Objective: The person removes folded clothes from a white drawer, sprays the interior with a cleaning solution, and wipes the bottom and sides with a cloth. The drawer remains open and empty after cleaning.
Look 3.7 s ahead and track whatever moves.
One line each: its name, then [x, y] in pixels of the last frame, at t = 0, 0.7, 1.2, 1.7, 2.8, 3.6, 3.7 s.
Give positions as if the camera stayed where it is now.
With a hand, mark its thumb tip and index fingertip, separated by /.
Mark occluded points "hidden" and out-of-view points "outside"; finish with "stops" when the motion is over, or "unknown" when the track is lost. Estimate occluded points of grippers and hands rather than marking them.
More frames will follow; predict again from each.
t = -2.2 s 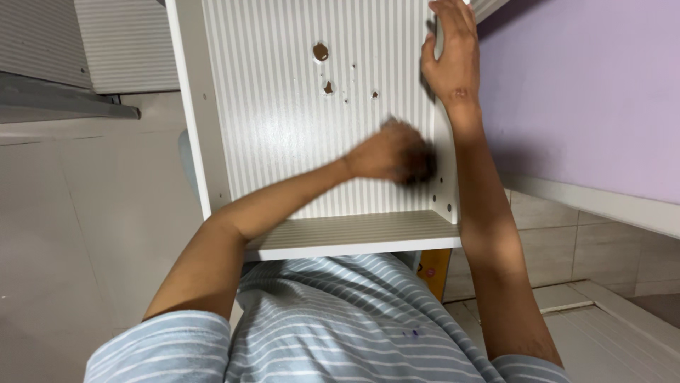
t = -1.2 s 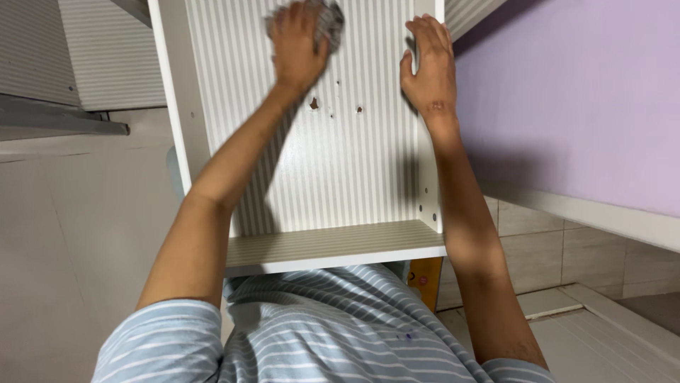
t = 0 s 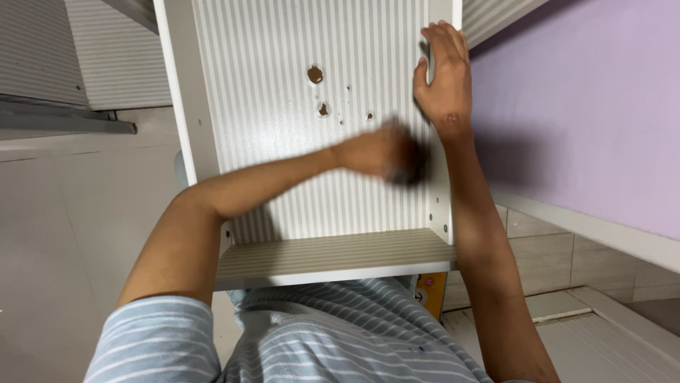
grey checked cloth: [404, 157] [379, 181] outside [407, 137] [391, 205] [411, 202] [398, 205]
left hand: [400, 170]/[419, 154] [388, 195]/[394, 177] [405, 1]/outside [406, 159]/[417, 140] [391, 235]/[406, 220] [410, 230]/[429, 217] [398, 232]/[417, 220]

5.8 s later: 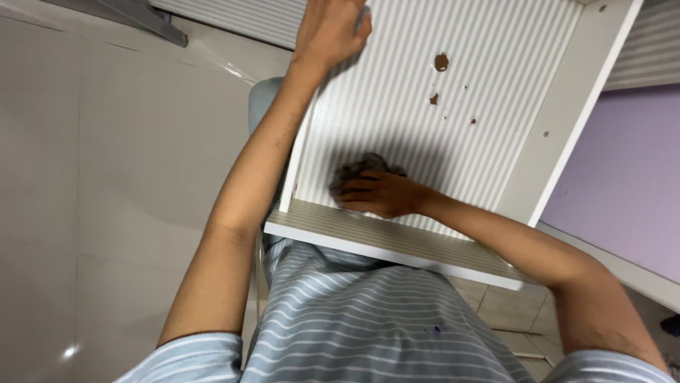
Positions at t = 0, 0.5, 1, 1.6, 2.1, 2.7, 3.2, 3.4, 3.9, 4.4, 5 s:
grey checked cloth: [361, 181] [333, 155] [348, 96] [475, 89] [348, 129] [483, 10] [349, 110] [359, 124] outside [328, 186] [361, 103]
right hand: [366, 212]/[346, 206] [320, 168]/[310, 155] [335, 111]/[333, 78] [463, 89]/[477, 66] [343, 126]/[343, 103] [477, 1]/outside [331, 115]/[338, 80] [356, 133]/[346, 102] outside [330, 204]/[317, 179] [344, 115]/[349, 83]

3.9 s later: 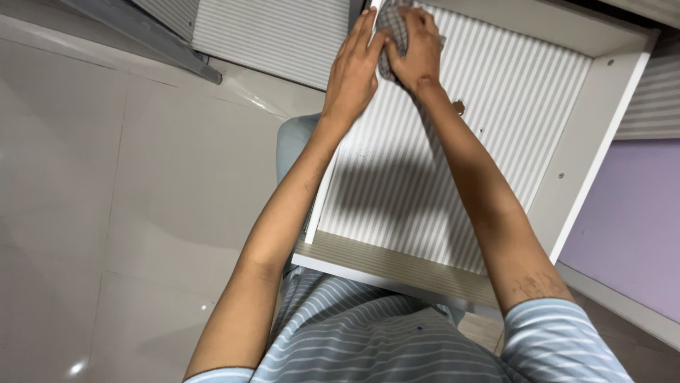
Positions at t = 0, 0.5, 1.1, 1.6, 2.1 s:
grey checked cloth: [402, 38] [346, 216] [380, 139] [360, 216] [518, 97]
right hand: [388, 43]/[399, 12] [348, 233]/[335, 208] [364, 150]/[369, 120] [363, 236]/[342, 224] [508, 92]/[534, 74]

